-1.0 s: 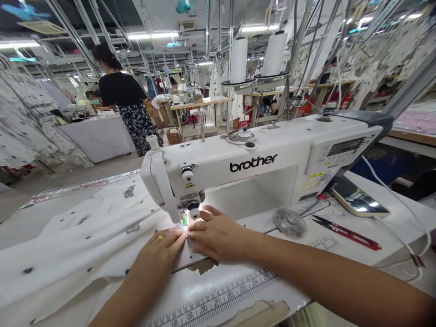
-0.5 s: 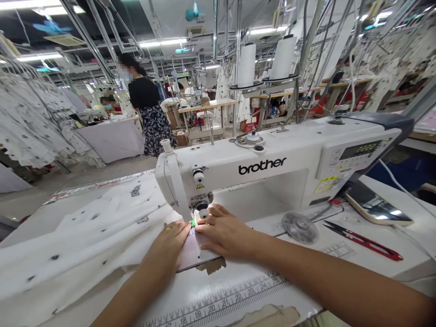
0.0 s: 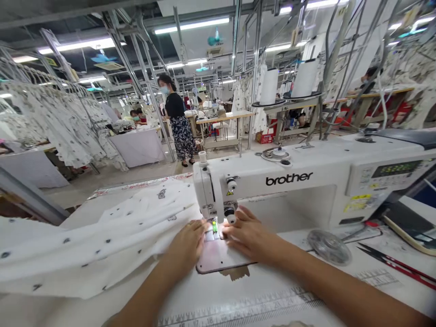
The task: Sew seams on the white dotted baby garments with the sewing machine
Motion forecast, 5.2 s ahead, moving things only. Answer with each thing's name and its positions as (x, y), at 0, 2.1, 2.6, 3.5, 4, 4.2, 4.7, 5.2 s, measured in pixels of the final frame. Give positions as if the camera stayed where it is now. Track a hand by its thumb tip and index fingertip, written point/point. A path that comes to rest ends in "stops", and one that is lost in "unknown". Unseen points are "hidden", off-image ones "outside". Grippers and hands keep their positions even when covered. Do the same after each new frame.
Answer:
small white dotted fabric piece with bear prints: hidden hidden outside (169, 322) (162, 283) (164, 312) (171, 303) (178, 273)
right hand: (228, 243)/(224, 237) (221, 265)/(207, 257) (216, 271)/(214, 268) outside/(209, 323) (232, 277)/(237, 270) outside outside/(194, 303) (224, 270)/(219, 267)

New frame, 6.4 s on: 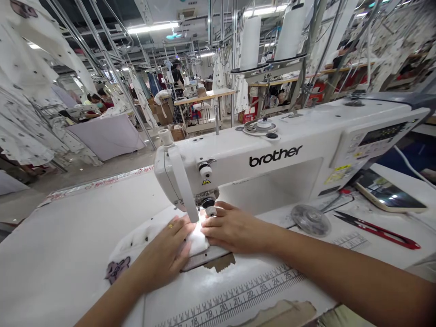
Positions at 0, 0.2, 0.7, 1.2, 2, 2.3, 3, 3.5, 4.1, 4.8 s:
small white dotted fabric piece with bear prints: (157, 243) (157, 243) (156, 244) (150, 249) (146, 241) (144, 239) (142, 239) (131, 271) (129, 270) (131, 263)
left hand: (187, 244)/(201, 224) (188, 243)/(200, 223) (185, 242)/(199, 222) (184, 247)/(205, 236) (181, 236)/(201, 225) (177, 232)/(199, 219) (183, 230)/(197, 219) (148, 203)/(151, 194) (187, 254)/(176, 257) (181, 246)/(192, 233)
right hand: (208, 242)/(205, 237) (209, 242)/(204, 238) (211, 242)/(203, 230) (212, 243)/(202, 235) (209, 249)/(201, 230) (209, 240)/(204, 225) (209, 234)/(205, 227) (208, 237)/(204, 233) (207, 281)/(194, 259) (211, 287)/(213, 272)

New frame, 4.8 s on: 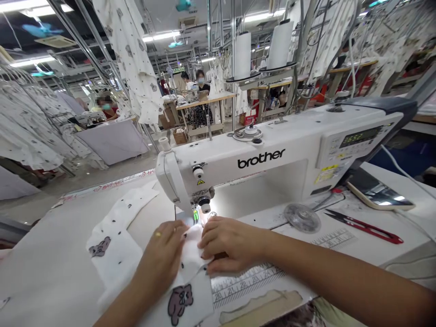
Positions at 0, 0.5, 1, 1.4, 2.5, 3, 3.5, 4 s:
small white dotted fabric piece with bear prints: (136, 254) (133, 256) (133, 248) (133, 242) (134, 239) (136, 240) (143, 248) (166, 263)
left hand: (181, 242)/(191, 230) (183, 242)/(200, 229) (185, 237)/(200, 225) (188, 234)/(201, 224) (178, 230)/(197, 219) (178, 228)/(195, 217) (112, 234)/(113, 230) (177, 302)/(182, 294)
right hand: (207, 276)/(209, 264) (201, 241)/(202, 235) (204, 237)/(206, 239) (206, 235)/(208, 238) (205, 237)/(203, 226) (206, 228)/(204, 224) (205, 232)/(200, 228) (203, 272)/(188, 258)

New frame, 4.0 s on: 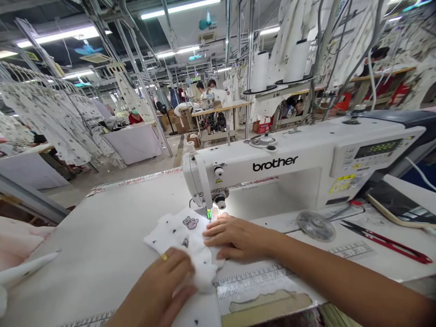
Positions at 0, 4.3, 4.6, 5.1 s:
white dotted baby garment: hidden (118, 296) (129, 284) (146, 253)
left hand: (193, 284)/(196, 280) (134, 193)/(126, 190) (175, 215)/(179, 213) (194, 216)/(196, 218)

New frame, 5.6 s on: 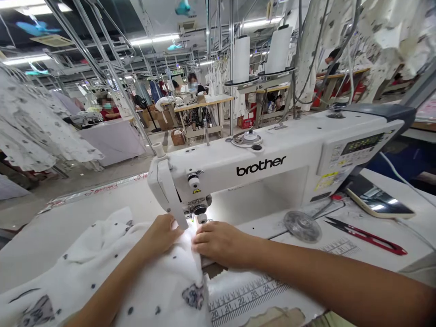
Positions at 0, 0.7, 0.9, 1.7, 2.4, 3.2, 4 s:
right hand: (198, 255)/(196, 254) (200, 269)/(202, 267) (198, 263)/(196, 253) (199, 265)/(199, 253) (198, 255)/(199, 244) (200, 253)/(198, 237) (205, 324)/(206, 318)

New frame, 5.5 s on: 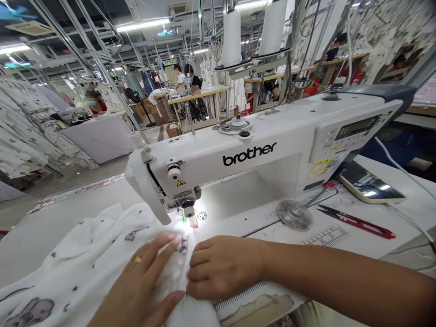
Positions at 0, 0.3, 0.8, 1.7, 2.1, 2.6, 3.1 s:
white dotted baby garment: (102, 263) (101, 270) (104, 265) (106, 268) (112, 264) (107, 266) (97, 281)
left hand: (177, 283)/(180, 244) (160, 240)/(168, 232) (169, 232)/(172, 229) (178, 243)/(189, 239) (177, 254)/(195, 241) (170, 250)/(191, 233) (172, 239)/(189, 226)
right hand: (197, 288)/(196, 287) (209, 299)/(193, 300) (193, 248)/(181, 240) (202, 272)/(200, 270) (204, 274)/(199, 272) (194, 245)/(189, 231) (196, 230)/(191, 222)

